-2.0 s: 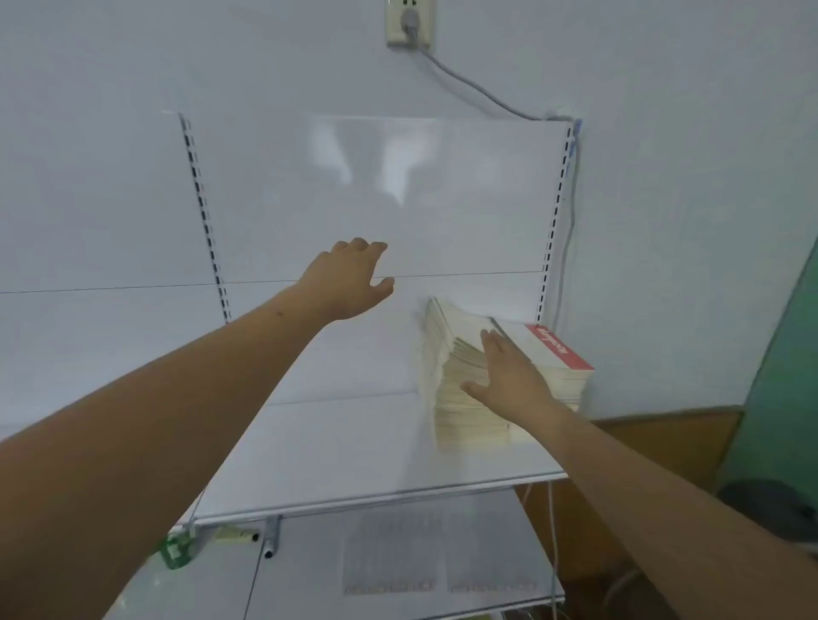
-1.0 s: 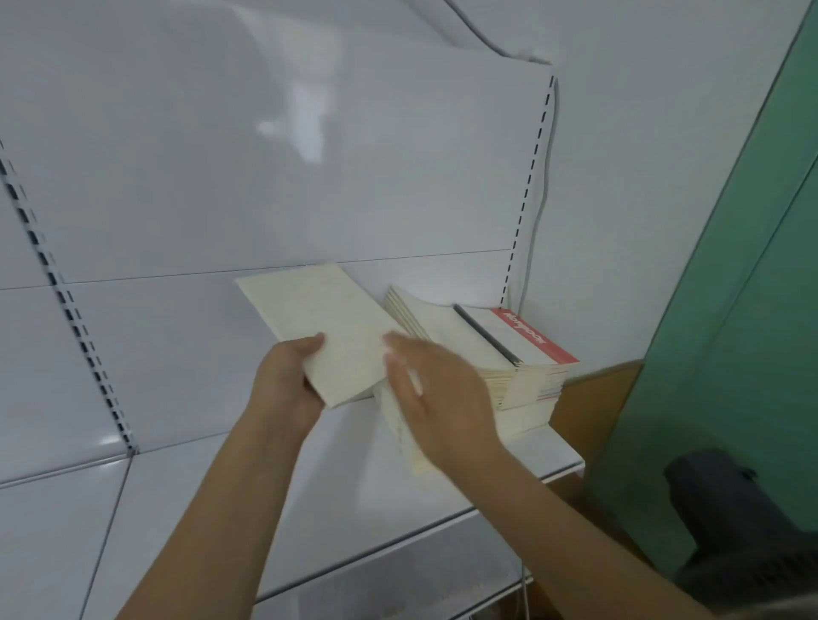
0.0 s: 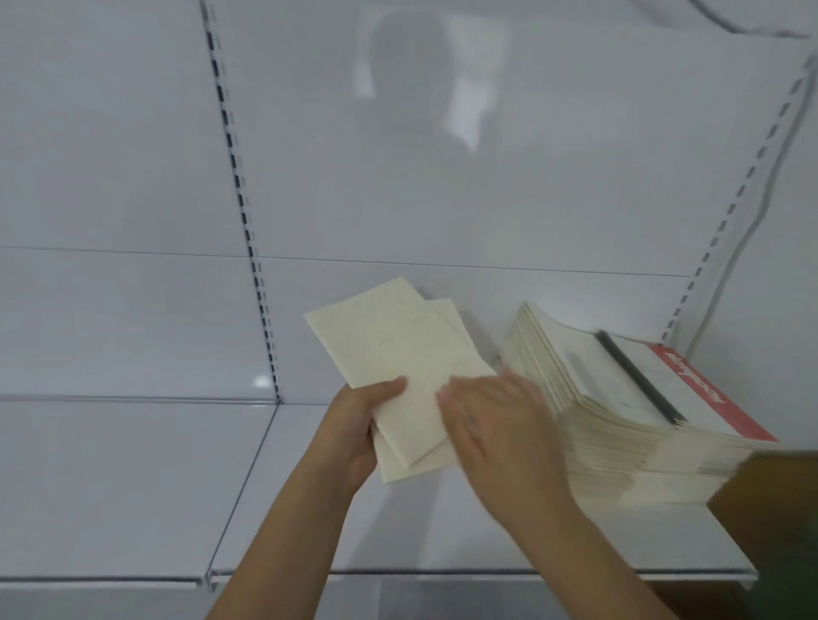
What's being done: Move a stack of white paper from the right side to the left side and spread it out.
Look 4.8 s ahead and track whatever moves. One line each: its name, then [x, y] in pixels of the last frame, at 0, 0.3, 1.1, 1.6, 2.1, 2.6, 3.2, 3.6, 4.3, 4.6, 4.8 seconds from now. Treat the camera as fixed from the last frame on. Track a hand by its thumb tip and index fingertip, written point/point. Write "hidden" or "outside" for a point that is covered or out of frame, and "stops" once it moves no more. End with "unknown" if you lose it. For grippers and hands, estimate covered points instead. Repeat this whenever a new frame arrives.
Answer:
plain cream notebook bunch: [403, 371] [353, 381] outside outside outside outside outside outside outside hidden hidden
left hand: [412, 388]/[411, 367] [347, 404]/[343, 382] outside outside outside outside outside outside outside outside outside
right hand: [447, 387]/[442, 391] [386, 322]/[387, 337] outside outside outside outside outside outside outside outside outside

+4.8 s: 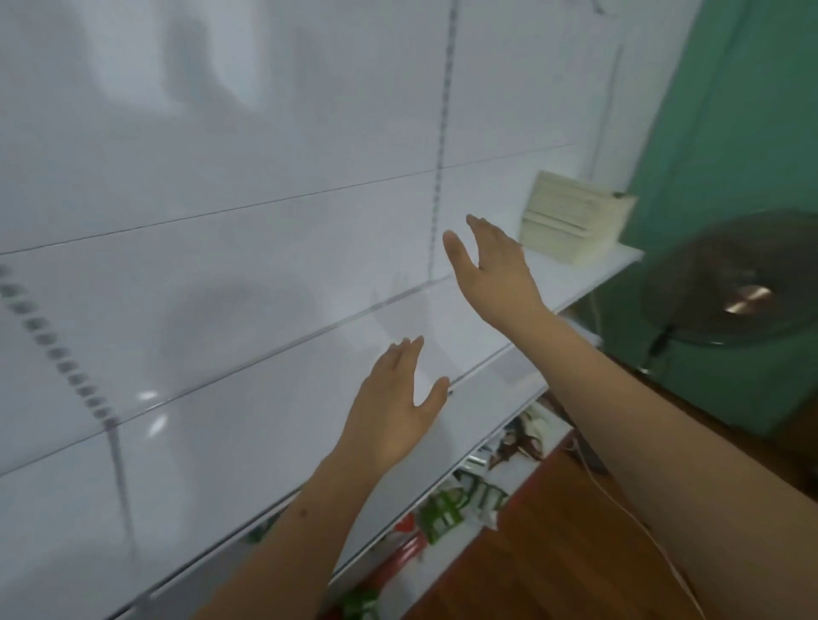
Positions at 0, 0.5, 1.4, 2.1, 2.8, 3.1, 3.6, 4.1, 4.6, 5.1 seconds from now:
cream notebook bunch with blue constellations: hidden hidden [583, 175] [554, 187] [560, 190] [560, 190] [560, 201] [511, 261] [384, 423] outside
left hand: [446, 373]/[420, 328] [612, 300]/[591, 270] [599, 211]/[584, 196] [548, 182]/[544, 175] [547, 182]/[543, 188] [545, 193]/[536, 190] [547, 211]/[541, 219] [504, 312]/[499, 312] [385, 525]/[366, 523] outside
right hand: [448, 234]/[471, 216] [650, 204]/[668, 192] [597, 184]/[597, 189] [600, 173]/[591, 174] [566, 206]/[554, 203] [585, 191]/[562, 185] [541, 179]/[534, 181] [468, 222]/[455, 227] [316, 355]/[304, 370] outside

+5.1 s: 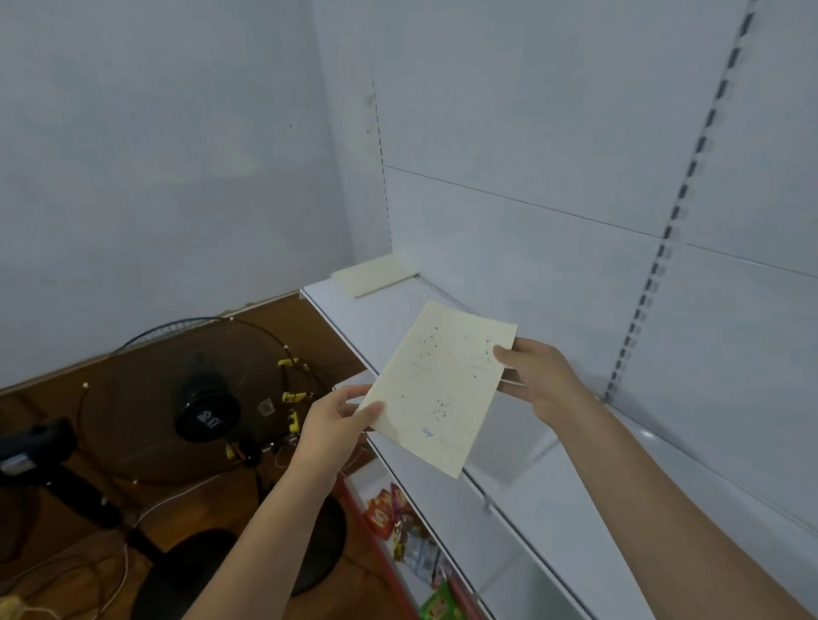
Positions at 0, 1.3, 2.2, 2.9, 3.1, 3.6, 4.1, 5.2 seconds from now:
cream notebook bunch with blue constellations: [438, 385] [409, 308] stops
left hand: [379, 397]/[378, 383] [374, 313]/[389, 293] [465, 327]/[487, 300] unknown
right hand: [497, 352]/[489, 346] [446, 291]/[450, 302] [520, 278]/[554, 287] unknown

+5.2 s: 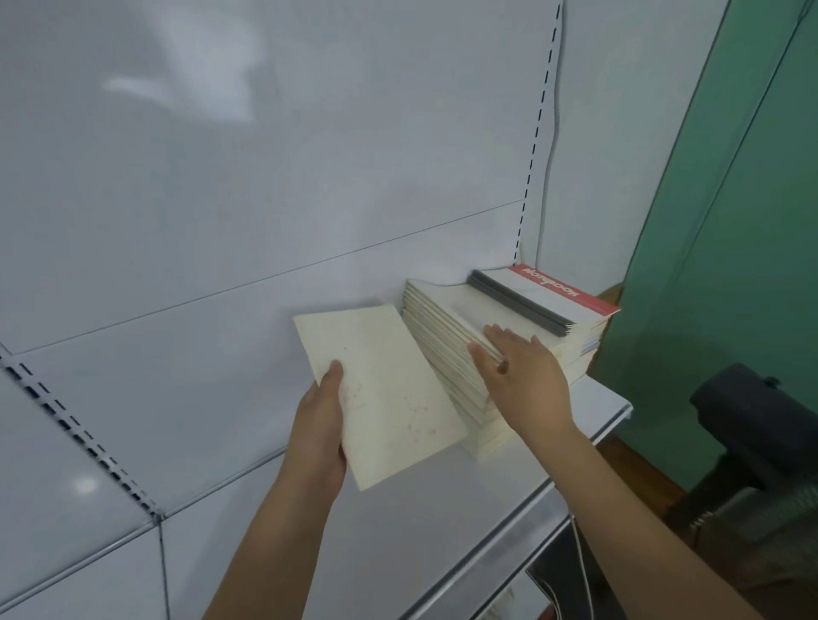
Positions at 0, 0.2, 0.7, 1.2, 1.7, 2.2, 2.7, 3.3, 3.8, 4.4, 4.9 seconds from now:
cream notebook bunch with pink specks: [380, 390] [384, 390] [387, 371] [365, 389] [186, 477] outside hidden hidden hidden hidden hidden
left hand: [339, 361]/[355, 359] [341, 358]/[361, 358] [340, 339]/[378, 342] [332, 390]/[333, 372] [76, 594]/[115, 565] unknown
right hand: [474, 348]/[491, 324] [476, 363]/[490, 344] [428, 365]/[428, 375] [381, 322]/[396, 302] [191, 396]/[190, 390] outside unknown

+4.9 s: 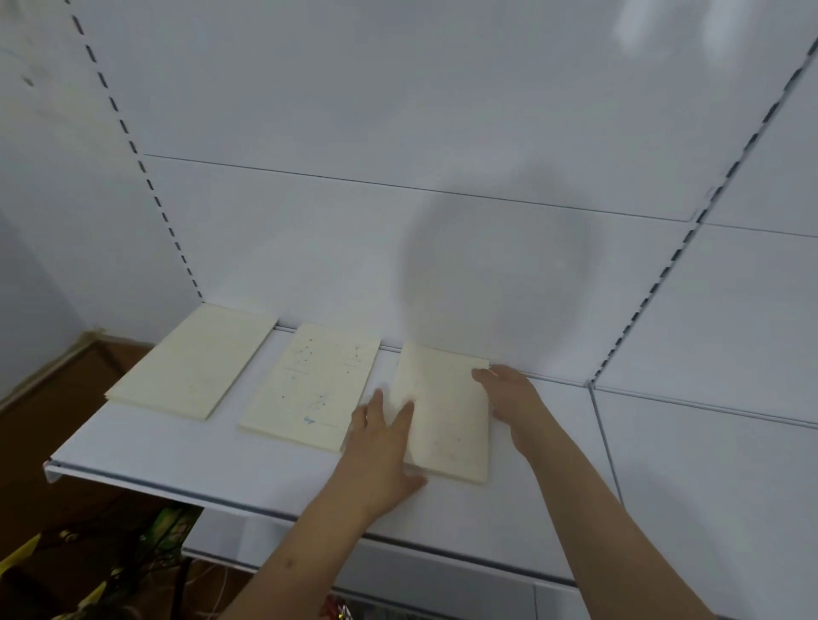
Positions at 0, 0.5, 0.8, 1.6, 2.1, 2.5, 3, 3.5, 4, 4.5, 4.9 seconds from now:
left hand: [429, 463]/[411, 391] [803, 533]/[769, 457] outside outside outside outside outside outside outside outside outside
right hand: [465, 365]/[482, 364] outside outside unknown

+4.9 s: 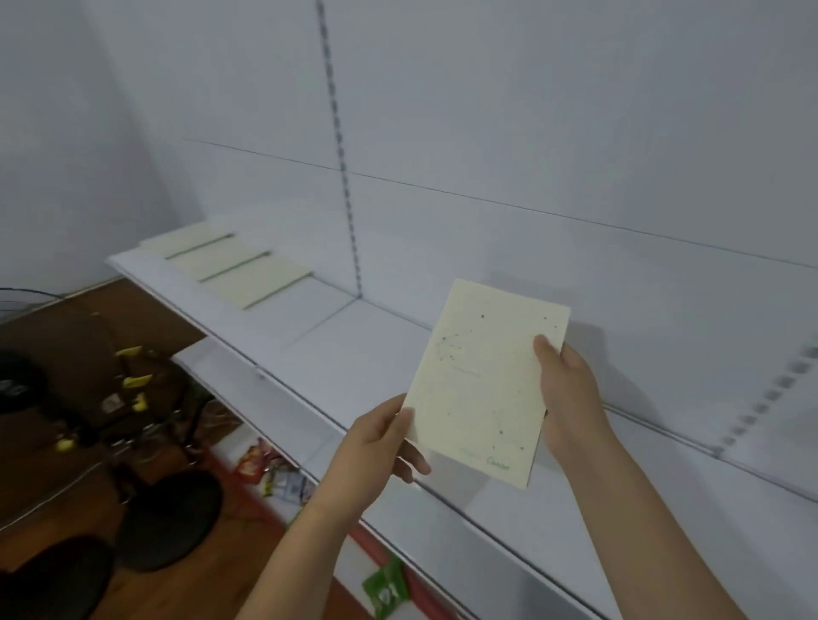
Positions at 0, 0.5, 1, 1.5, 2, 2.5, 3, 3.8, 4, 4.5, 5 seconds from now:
cream notebook bunch with dark dots: [484, 380] [323, 330] [304, 302] [302, 306] [290, 296] [290, 296] hidden hidden hidden hidden hidden
left hand: [408, 410]/[434, 398] [264, 353]/[275, 339] [261, 309]/[262, 295] [271, 323]/[285, 295] [281, 282]/[296, 252] [339, 330]/[373, 287] outside/[779, 609] outside outside outside outside
right hand: [538, 336]/[523, 333] [370, 299]/[358, 300] [343, 292]/[336, 298] [331, 287]/[338, 291] [312, 237]/[349, 242] [375, 230]/[437, 226] outside unknown

